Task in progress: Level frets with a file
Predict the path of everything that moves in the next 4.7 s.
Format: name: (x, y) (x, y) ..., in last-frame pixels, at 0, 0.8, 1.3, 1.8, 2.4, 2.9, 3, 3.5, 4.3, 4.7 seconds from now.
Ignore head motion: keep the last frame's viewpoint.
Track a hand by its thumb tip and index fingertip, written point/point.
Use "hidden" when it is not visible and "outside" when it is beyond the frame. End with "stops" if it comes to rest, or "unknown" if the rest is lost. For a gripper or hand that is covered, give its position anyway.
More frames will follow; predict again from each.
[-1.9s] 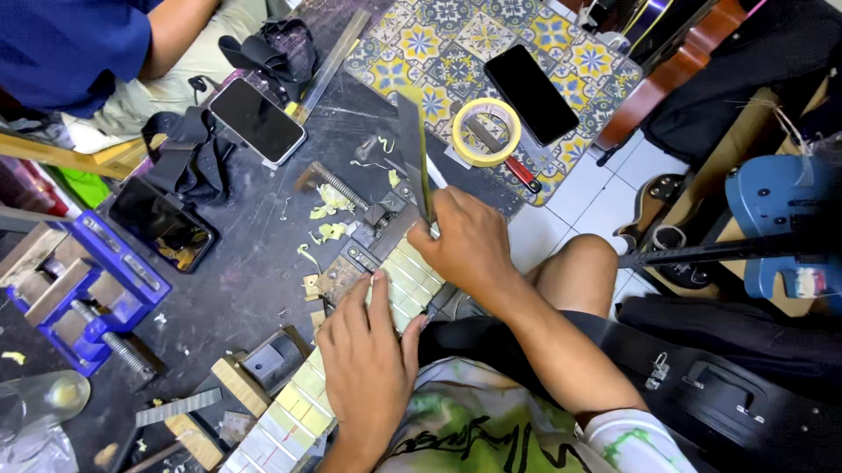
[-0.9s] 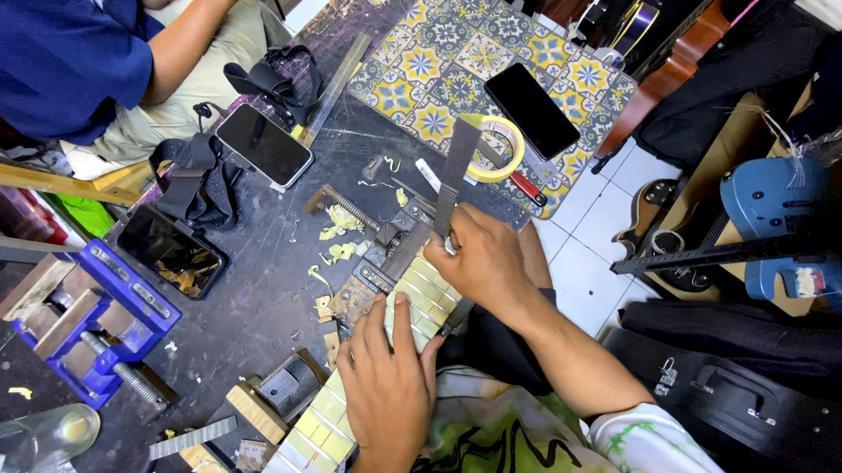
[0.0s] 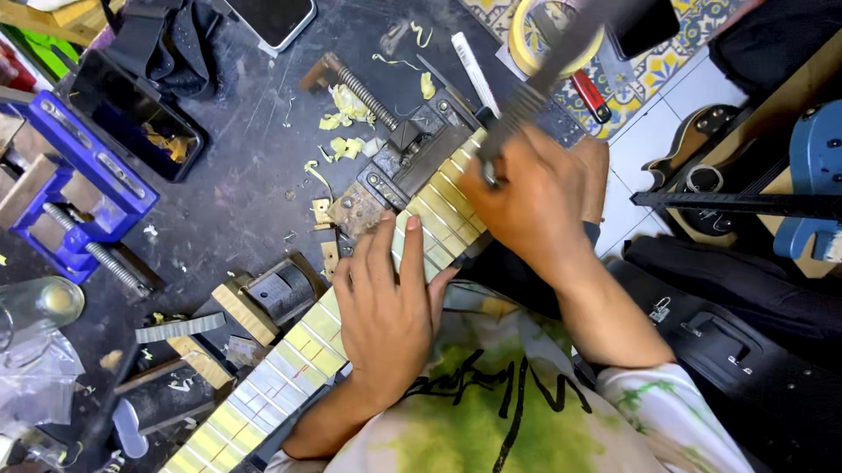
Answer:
long grey metal file: (550, 72) (626, 164) (479, 81) (585, 199) (657, 241) (672, 237) (665, 242) (660, 239) (654, 246) (664, 244)
right hand: (486, 154)/(504, 178) (492, 176)/(501, 192) (463, 141)/(491, 166) (501, 179)/(505, 192) (518, 200)/(522, 211) stops

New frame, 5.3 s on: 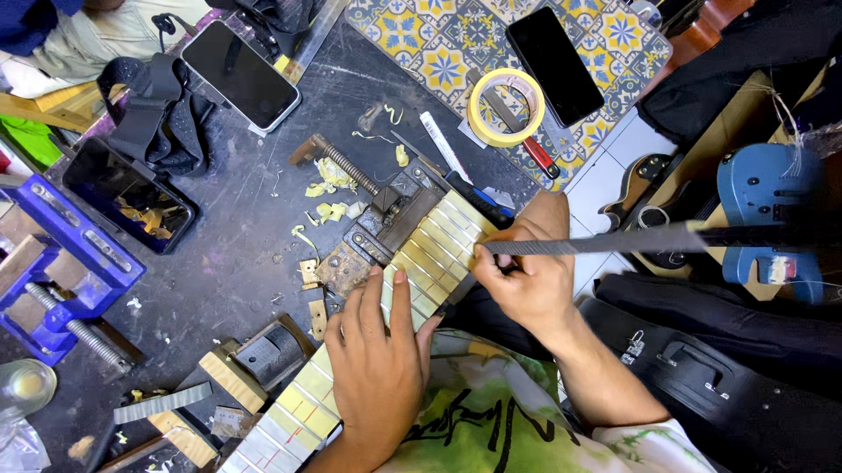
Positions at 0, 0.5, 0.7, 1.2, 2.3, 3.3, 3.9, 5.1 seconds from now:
long grey metal file: (595, 243) (610, 281) (589, 244) (588, 189) (617, 274) (609, 303) (529, 208) (585, 226)
right hand: (485, 243)/(488, 252) (490, 252)/(494, 254) (486, 243)/(484, 248) (472, 229)/(481, 243) (474, 242)/(488, 253) (475, 236)/(493, 252) (450, 205)/(475, 230) (470, 232)/(473, 232)

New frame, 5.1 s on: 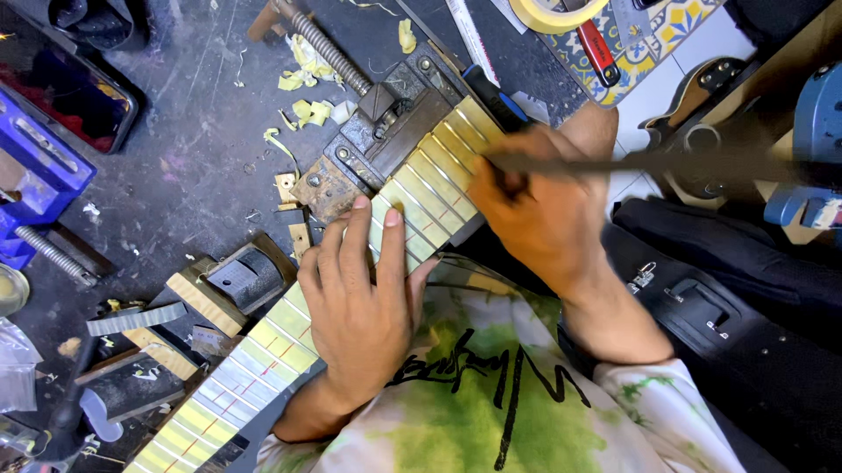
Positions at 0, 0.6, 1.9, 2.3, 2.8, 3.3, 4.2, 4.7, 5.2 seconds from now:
long grey metal file: (645, 164) (512, 146) (419, 160) (550, 247) (499, 117) (371, 63) (608, 162) (657, 149) (737, 282)
right hand: (485, 157)/(489, 159) (483, 138)/(482, 161) (484, 137)/(485, 166) (496, 184)/(509, 190) (472, 148)/(508, 178) (443, 118)/(467, 137) (498, 175)/(532, 219) (518, 212)/(559, 246) (547, 258)/(555, 263)

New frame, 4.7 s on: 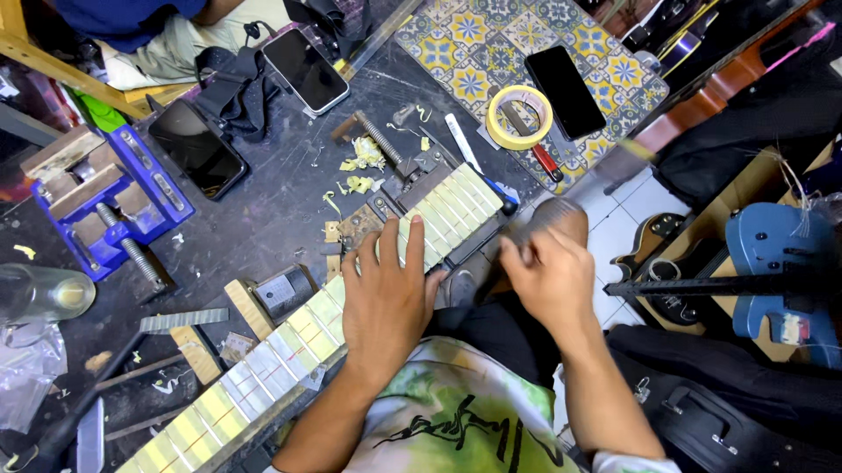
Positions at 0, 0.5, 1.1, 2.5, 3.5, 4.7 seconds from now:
long grey metal file: (581, 191) (659, 280) (633, 298) (603, 261) (610, 309) (618, 289)
left hand: (442, 276)/(415, 221) (439, 271)/(426, 228) (481, 258)/(465, 219) (507, 299)/(508, 298) (505, 302)/(509, 283) (492, 263)/(494, 262)
right hand: (500, 240)/(532, 265) (525, 278)/(531, 280) (531, 301)/(537, 300) (508, 315)/(518, 305) (513, 287)/(516, 284) (515, 275)/(515, 263)

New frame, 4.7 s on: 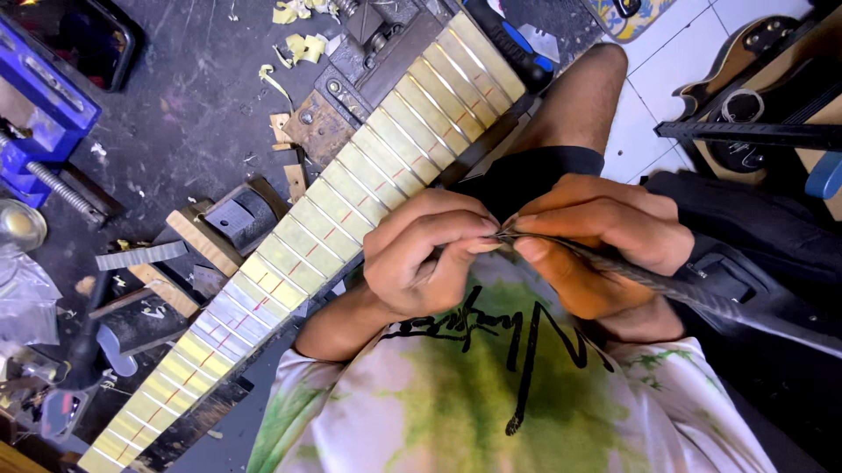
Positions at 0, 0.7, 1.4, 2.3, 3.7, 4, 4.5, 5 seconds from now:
long grey metal file: (684, 292) (663, 298) (660, 322) (611, 256) (599, 250) (637, 202) (626, 196) (677, 301)
left hand: (482, 237)/(488, 225) (483, 261)/(490, 251) (485, 289)/(489, 275) (393, 269)/(383, 235) (470, 267)/(485, 241) (507, 253)/(515, 209) (505, 307)/(521, 236) (493, 296)/(512, 228)
right hand: (520, 242)/(523, 221) (503, 268)/(508, 259) (503, 294)/(512, 274) (509, 133)/(520, 140) (497, 144)/(503, 150) (538, 206)/(532, 201) (537, 209)/(534, 201) (510, 217)/(519, 213)

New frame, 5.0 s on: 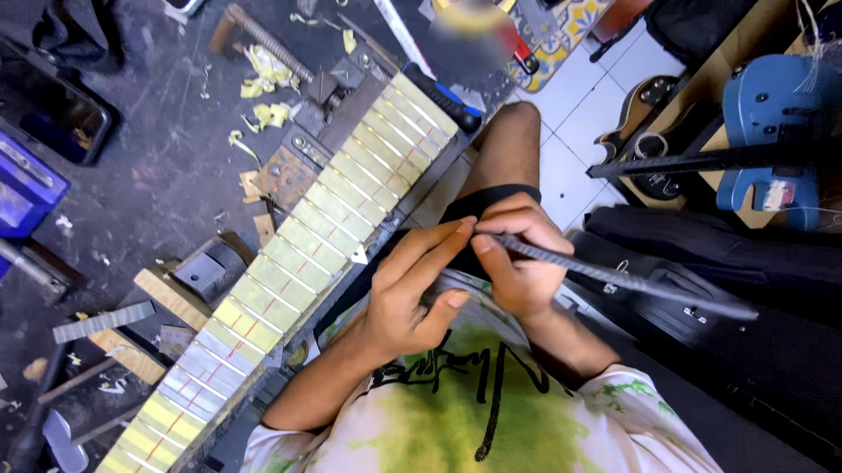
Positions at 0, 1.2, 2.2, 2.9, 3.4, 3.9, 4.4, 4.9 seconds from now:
long grey metal file: (618, 279) (632, 301) (595, 269) (596, 291) (592, 306) (554, 339) (582, 265) (585, 310)
left hand: (464, 287)/(471, 229) (464, 257)/(471, 242) (422, 287)/(427, 267) (416, 287)/(421, 275) (397, 286)/(416, 280) (394, 277)/(410, 268) (390, 267)/(405, 262) (389, 266)/(405, 264)
right hand: (470, 230)/(478, 227) (475, 241)/(482, 235) (438, 277)/(444, 265) (431, 284)/(436, 271) (421, 291)/(427, 277) (413, 284)/(419, 269) (414, 269)/(416, 259) (407, 280)/(412, 261)

